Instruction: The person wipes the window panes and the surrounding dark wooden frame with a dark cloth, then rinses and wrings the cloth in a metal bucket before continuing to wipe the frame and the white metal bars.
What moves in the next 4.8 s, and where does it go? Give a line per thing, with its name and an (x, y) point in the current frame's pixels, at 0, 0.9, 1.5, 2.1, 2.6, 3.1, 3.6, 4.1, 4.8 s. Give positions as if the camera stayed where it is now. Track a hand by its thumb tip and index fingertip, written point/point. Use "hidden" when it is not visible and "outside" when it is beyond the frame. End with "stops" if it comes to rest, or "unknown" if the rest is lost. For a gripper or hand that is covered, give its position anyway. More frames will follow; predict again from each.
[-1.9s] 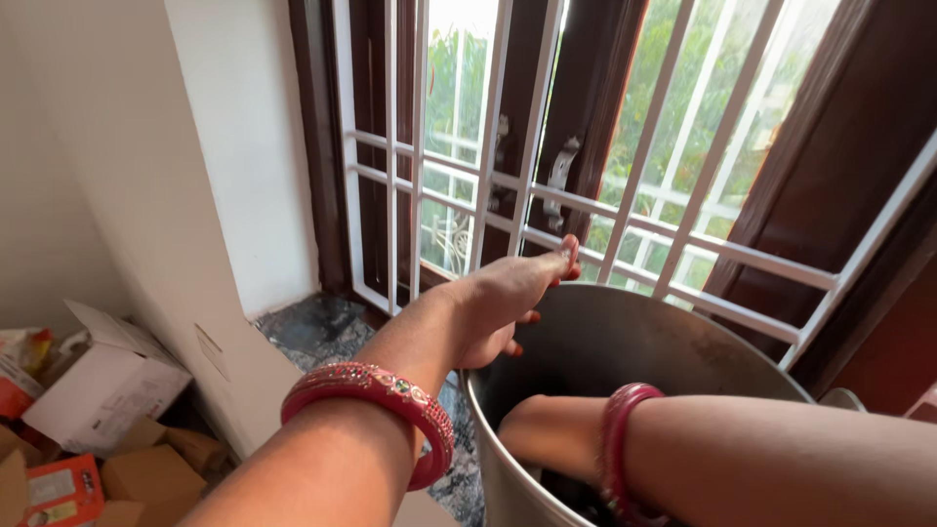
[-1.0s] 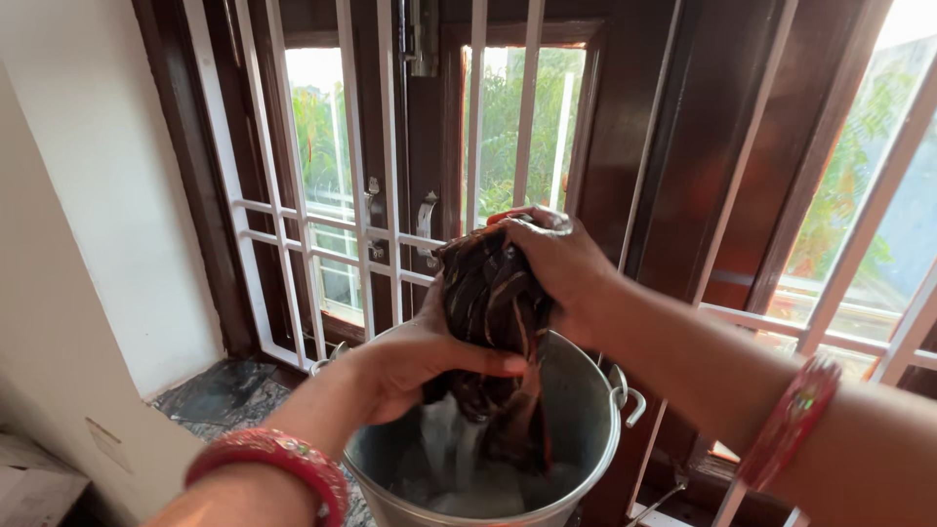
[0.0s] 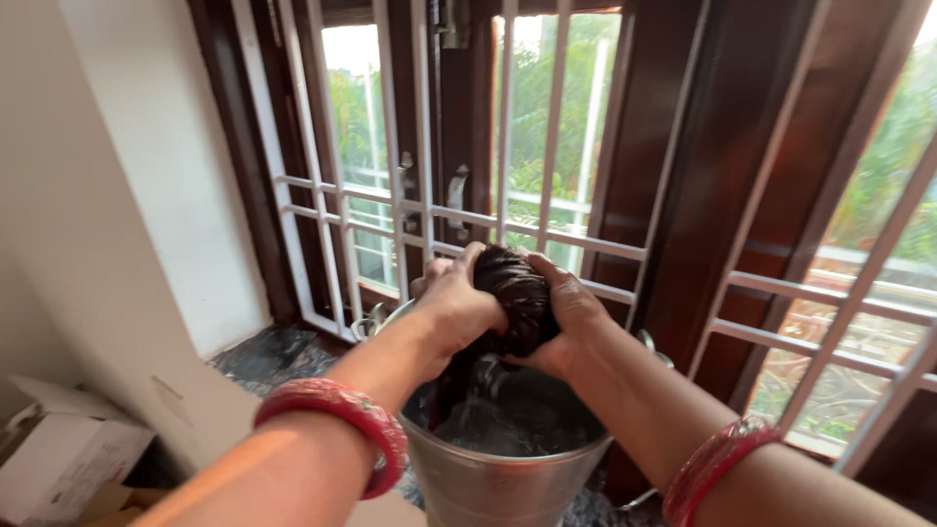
dark striped cloth: (505, 305) (477, 322) (506, 296) (475, 284) (508, 358) (487, 320) (473, 92) outside outside
left hand: (513, 324)/(499, 259) (468, 269)/(491, 280) (484, 242)/(484, 228) (552, 392)/(548, 382) (544, 424)/(542, 423) (514, 399)/(523, 390) (415, 47)/(404, 41) outside outside
right hand: (522, 248)/(499, 269) (477, 246)/(489, 264) (523, 233)/(476, 251) (455, 309)/(468, 293) (479, 363)/(460, 348) (439, 325)/(459, 326) (479, 16)/(469, 28) outside outside

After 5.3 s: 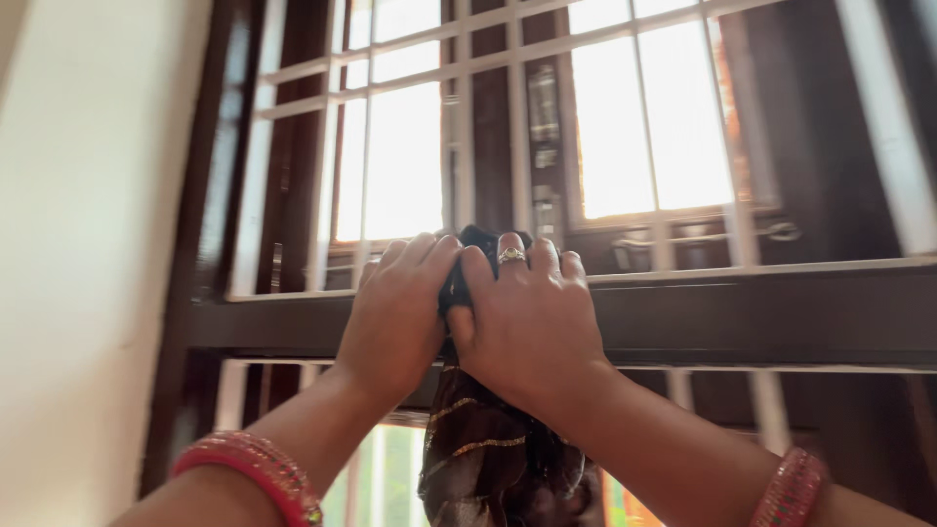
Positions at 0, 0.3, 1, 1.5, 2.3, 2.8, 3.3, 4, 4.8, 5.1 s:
dark striped cloth: (495, 417) (403, 404) (472, 414) (892, 454) (541, 442) (316, 460) (366, 450) outside (545, 471) (482, 462)
left hand: (435, 299)/(457, 245) (370, 274)/(379, 257) (422, 286)/(432, 267) (783, 273)/(784, 266) (466, 286)/(479, 260) (262, 302)/(280, 287) (305, 317)/(325, 298) (871, 339)/(898, 248) (448, 315)/(478, 243) (451, 336)/(468, 265)
right hand: (461, 310)/(480, 259) (376, 290)/(407, 261) (441, 303)/(455, 264) (838, 297)/(833, 252) (485, 314)/(507, 268) (270, 321)/(301, 293) (325, 337)/(347, 300) outside (493, 298)/(514, 247) (471, 347)/(492, 279)

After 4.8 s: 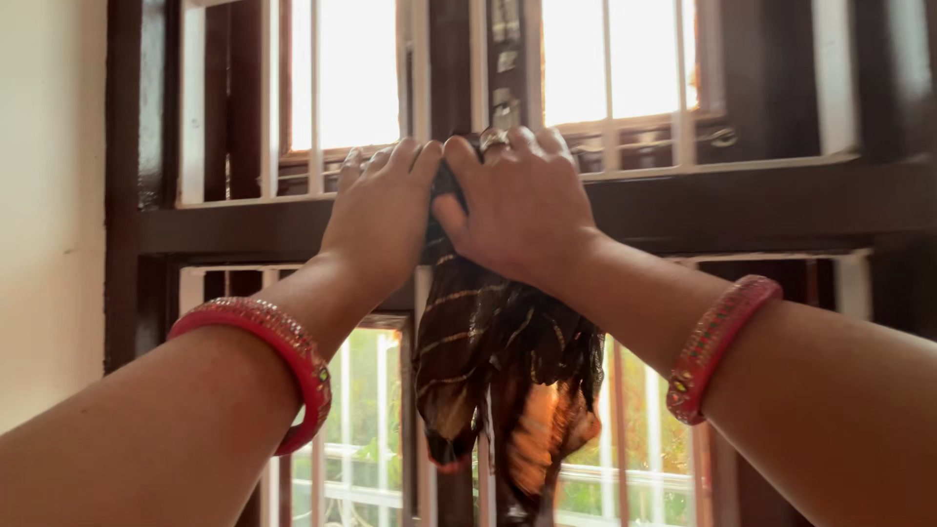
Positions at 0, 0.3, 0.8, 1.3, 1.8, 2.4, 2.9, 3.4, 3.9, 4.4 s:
dark striped cloth: (501, 344) (446, 340) (448, 386) (438, 479) outside (331, 356) (325, 397) outside outside (322, 429)
left hand: (410, 215)/(436, 143) (415, 236)/(427, 165) (424, 325)/(433, 257) (407, 481)/(405, 392) outside (240, 298)/(225, 220) (314, 368)/(290, 298) (298, 523)/(312, 459) outside (207, 440)/(218, 377)
right hand: (450, 194)/(470, 145) (432, 241)/(449, 176) (426, 348)/(459, 283) (418, 477)/(440, 394) outside (318, 275)/(296, 224) (303, 366)/(305, 313) (306, 520)/(317, 459) outside (273, 446)/(240, 383)

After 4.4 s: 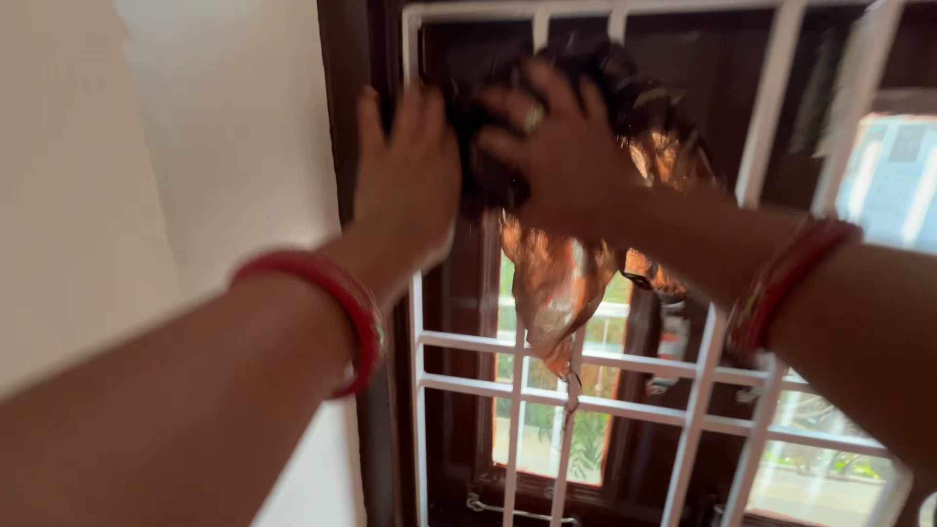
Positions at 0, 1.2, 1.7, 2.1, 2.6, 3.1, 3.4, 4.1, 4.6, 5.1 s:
dark striped cloth: (568, 198) (614, 263) (596, 352) (624, 415) (689, 394) (688, 411) (655, 410) (530, 395) (503, 385) (528, 424)
left hand: (433, 206)/(433, 140) (502, 239)/(522, 179) (561, 296)/(574, 207) (554, 420)/(572, 362) (626, 393)/(634, 334) (625, 377)/(616, 348) (597, 413)/(622, 363) (462, 354)/(460, 327) (441, 362)/(446, 305) (464, 445)/(470, 347)
right hand: (511, 213)/(479, 142) (621, 254)/(601, 197) (558, 320)/(576, 244) (639, 435)/(597, 382) (702, 369)/(684, 331) (695, 399)/(662, 354) (637, 425)/(637, 395) (506, 447)/(489, 356) (526, 424)/(481, 384) (571, 438)/(520, 408)

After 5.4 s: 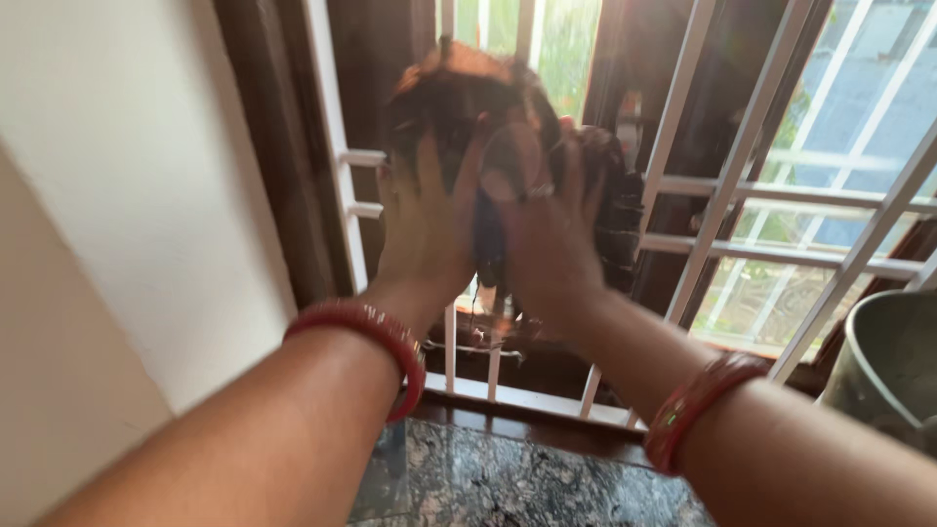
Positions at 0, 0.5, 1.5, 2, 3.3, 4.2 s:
dark striped cloth: (498, 183) (502, 291) (502, 304) (502, 406) (637, 367) (740, 2)
left hand: (466, 225)/(480, 120) (469, 340)/(478, 273) (483, 330)/(485, 259) (456, 419)/(480, 363) (585, 343)/(614, 299) (691, 54)/outside
right hand: (525, 236)/(481, 181) (514, 356)/(487, 304) (514, 312)/(489, 281) (507, 431)/(471, 392) (669, 335)/(631, 321) (741, 65)/outside

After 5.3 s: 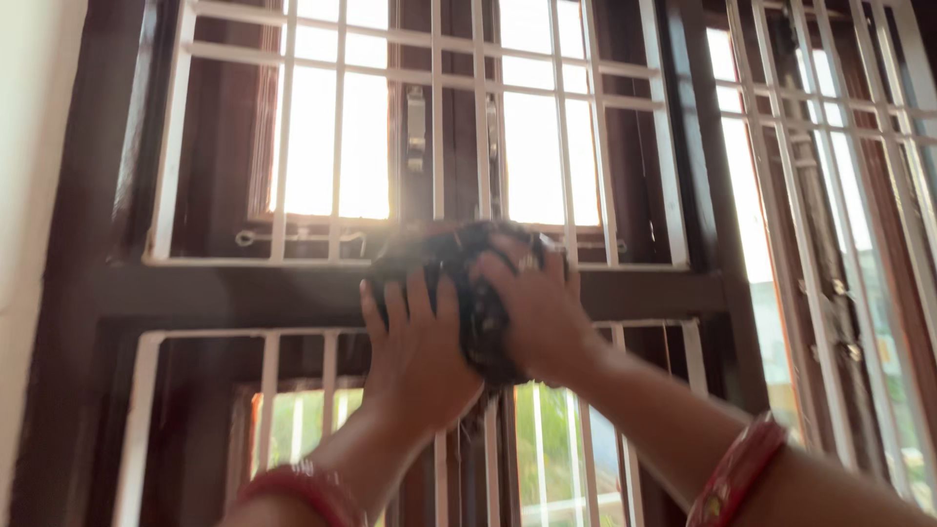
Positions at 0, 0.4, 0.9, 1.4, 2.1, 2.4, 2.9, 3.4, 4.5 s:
dark striped cloth: (476, 300) (430, 277) (511, 278) (648, 300) (273, 273) (209, 287) (478, 281) (522, 221) (564, 114)
left hand: (500, 349)/(441, 276) (418, 295)/(414, 225) (496, 297)/(475, 230) (609, 305)/(617, 234) (261, 309)/(261, 223) (207, 327)/(211, 220) (438, 291)/(451, 225) (502, 232)/(496, 181) (561, 140)/(572, 68)
right hand: (490, 326)/(476, 277) (422, 263)/(433, 224) (499, 270)/(492, 228) (637, 295)/(646, 223) (276, 281)/(287, 211) (233, 295)/(248, 232) (484, 271)/(471, 230) (527, 242)/(524, 180) (558, 149)/(583, 84)

